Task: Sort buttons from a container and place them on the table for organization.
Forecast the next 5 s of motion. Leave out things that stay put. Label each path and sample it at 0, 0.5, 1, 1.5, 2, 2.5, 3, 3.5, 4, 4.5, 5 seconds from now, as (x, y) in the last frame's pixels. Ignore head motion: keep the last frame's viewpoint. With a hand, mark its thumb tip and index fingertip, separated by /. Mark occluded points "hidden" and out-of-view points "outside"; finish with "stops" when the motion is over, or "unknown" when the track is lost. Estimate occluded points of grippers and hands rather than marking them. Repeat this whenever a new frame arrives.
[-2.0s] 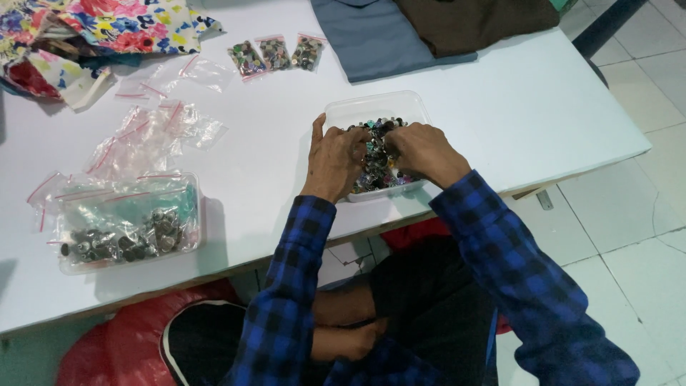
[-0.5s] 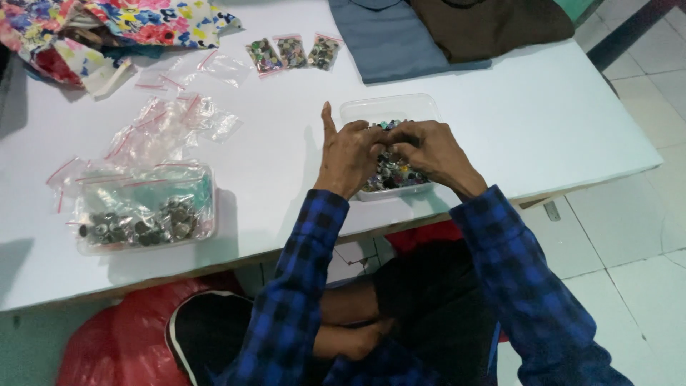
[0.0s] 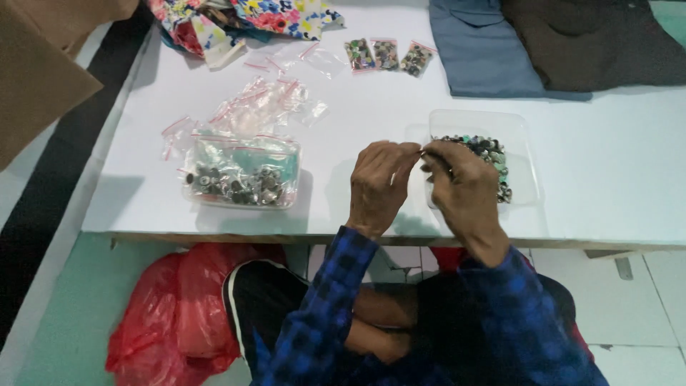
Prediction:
dark brown round button: (418, 151) (349, 187) (352, 185) (355, 184) (354, 184) (355, 185) (355, 185) (359, 195) stops
dark brown round button: (424, 153) (354, 188) (357, 185) (360, 184) (360, 184) (360, 184) (359, 185) (365, 189) (379, 199) stops
left hand: (417, 158)/(421, 146) (348, 189)/(349, 182) (347, 191)/(350, 179) (347, 190)/(351, 180) (346, 191)/(353, 180) (347, 190)/(352, 181) (344, 192)/(351, 181) (355, 197)/(352, 176) (461, 183)/(475, 181) (455, 177)/(476, 166) (460, 182)/(477, 173)
right hand: (429, 155)/(424, 146) (358, 188)/(358, 184) (359, 189)/(359, 178) (362, 187)/(360, 176) (364, 185)/(363, 176) (361, 187)/(362, 176) (362, 187)/(360, 176) (367, 190)/(373, 174) (495, 188)/(480, 180) (510, 179)/(498, 176) (490, 182)/(479, 167)

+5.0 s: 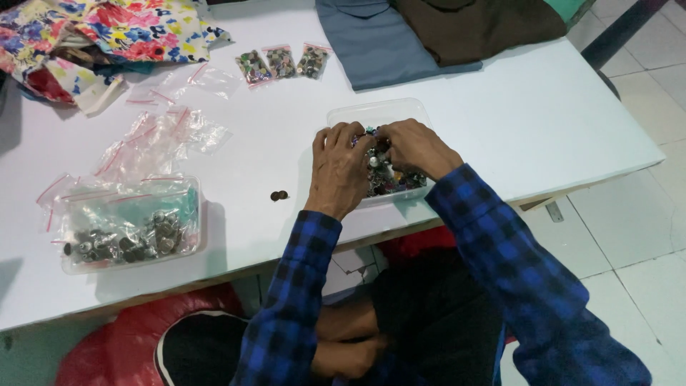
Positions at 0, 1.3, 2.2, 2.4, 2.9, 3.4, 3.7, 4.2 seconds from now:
left hand: (362, 159)/(373, 147) (365, 160)/(369, 130) (367, 166)/(372, 137) (381, 156)/(380, 138) (374, 156)/(376, 152) (371, 155)/(378, 147) (373, 150)/(375, 147) (381, 148)/(375, 148)
right hand: (391, 152)/(381, 141) (395, 140)/(385, 137) (399, 150)/(395, 148) (388, 147)/(383, 147) (395, 140)/(390, 140) (403, 154)/(392, 156) (398, 150)/(391, 148) (390, 148)/(384, 140)

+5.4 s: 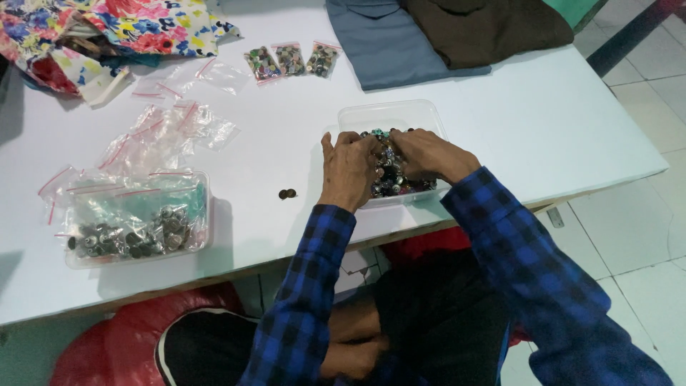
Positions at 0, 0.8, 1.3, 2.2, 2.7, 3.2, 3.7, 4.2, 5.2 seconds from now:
dark brown round button: hidden hidden (378, 134) (299, 200) stops
dark brown round button: hidden (388, 149) (385, 134) (309, 197) (312, 197) (314, 196) (311, 195) (306, 196) (311, 201)
left hand: (378, 155)/(377, 156) (374, 157)/(379, 152) (370, 139)/(374, 138) (289, 206)/(291, 203) (294, 206)/(287, 193) (293, 199)/(286, 190) (296, 198)/(290, 191) (303, 205)/(288, 187) (403, 157)/(402, 137)
right hand: (406, 169)/(397, 151) (394, 153)/(384, 143) (384, 141)/(375, 128) (309, 203)/(302, 200) (306, 200)/(308, 189) (308, 196)/(307, 181) (302, 197)/(302, 180) (310, 196)/(312, 175) (416, 146)/(408, 145)

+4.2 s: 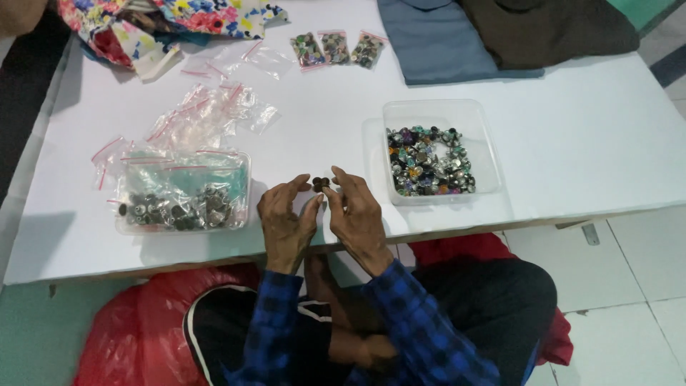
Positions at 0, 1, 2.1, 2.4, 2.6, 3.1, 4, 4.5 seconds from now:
dark brown round button: hidden hidden hidden hidden hidden hidden (424, 144) (332, 210)
dark brown round button: hidden hidden hidden hidden hidden hidden (438, 149) (337, 215)
left hand: (321, 197)/(308, 178) (428, 159)/(430, 138) (417, 164)/(426, 158) (416, 164)/(424, 157) (415, 163)/(423, 157) (416, 166)/(422, 158) (425, 156)/(429, 153) (329, 220)/(328, 215)
right hand: (329, 189)/(333, 168) (444, 148)/(435, 147) (454, 158)/(446, 157) (443, 164)/(439, 156) (452, 156)/(444, 154) (454, 132)/(446, 131) (443, 152)/(434, 143) (342, 214)/(340, 213)

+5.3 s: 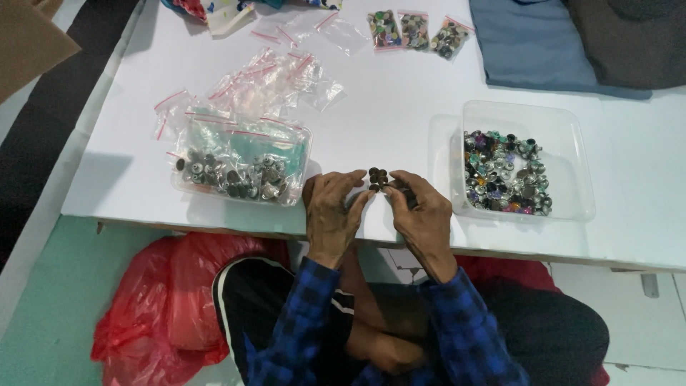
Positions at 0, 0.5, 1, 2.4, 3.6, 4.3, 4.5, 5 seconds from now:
dark brown round button: (384, 188) (385, 182) (390, 182) (418, 189) stops
left hand: (372, 192)/(365, 174) (373, 186)/(368, 174) (377, 188)/(372, 172) (493, 172)/(522, 159) (508, 176)/(520, 172) (498, 171)/(527, 154) stops
right hand: (387, 187)/(391, 175) (389, 184)/(390, 172) (397, 181)/(400, 171) (550, 168)/(536, 159) (566, 142)/(550, 138) (535, 174)/(527, 171) (562, 159)/(550, 158) (555, 168)/(544, 157)

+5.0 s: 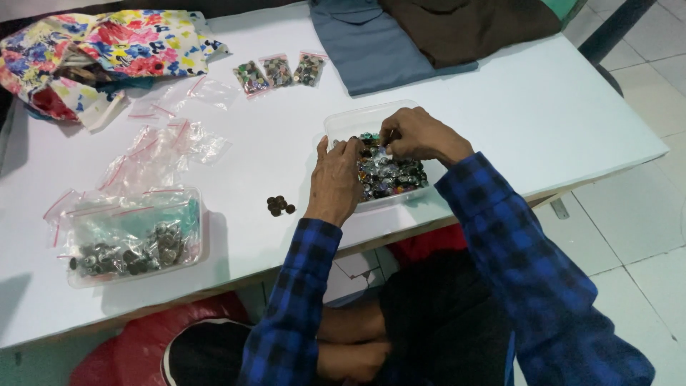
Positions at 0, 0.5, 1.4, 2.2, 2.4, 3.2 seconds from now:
right hand: (389, 151)/(382, 145) (384, 161)/(380, 157) (373, 155)/(364, 157) (383, 163)/(378, 161) (382, 166)/(377, 162) (380, 158)/(371, 158)

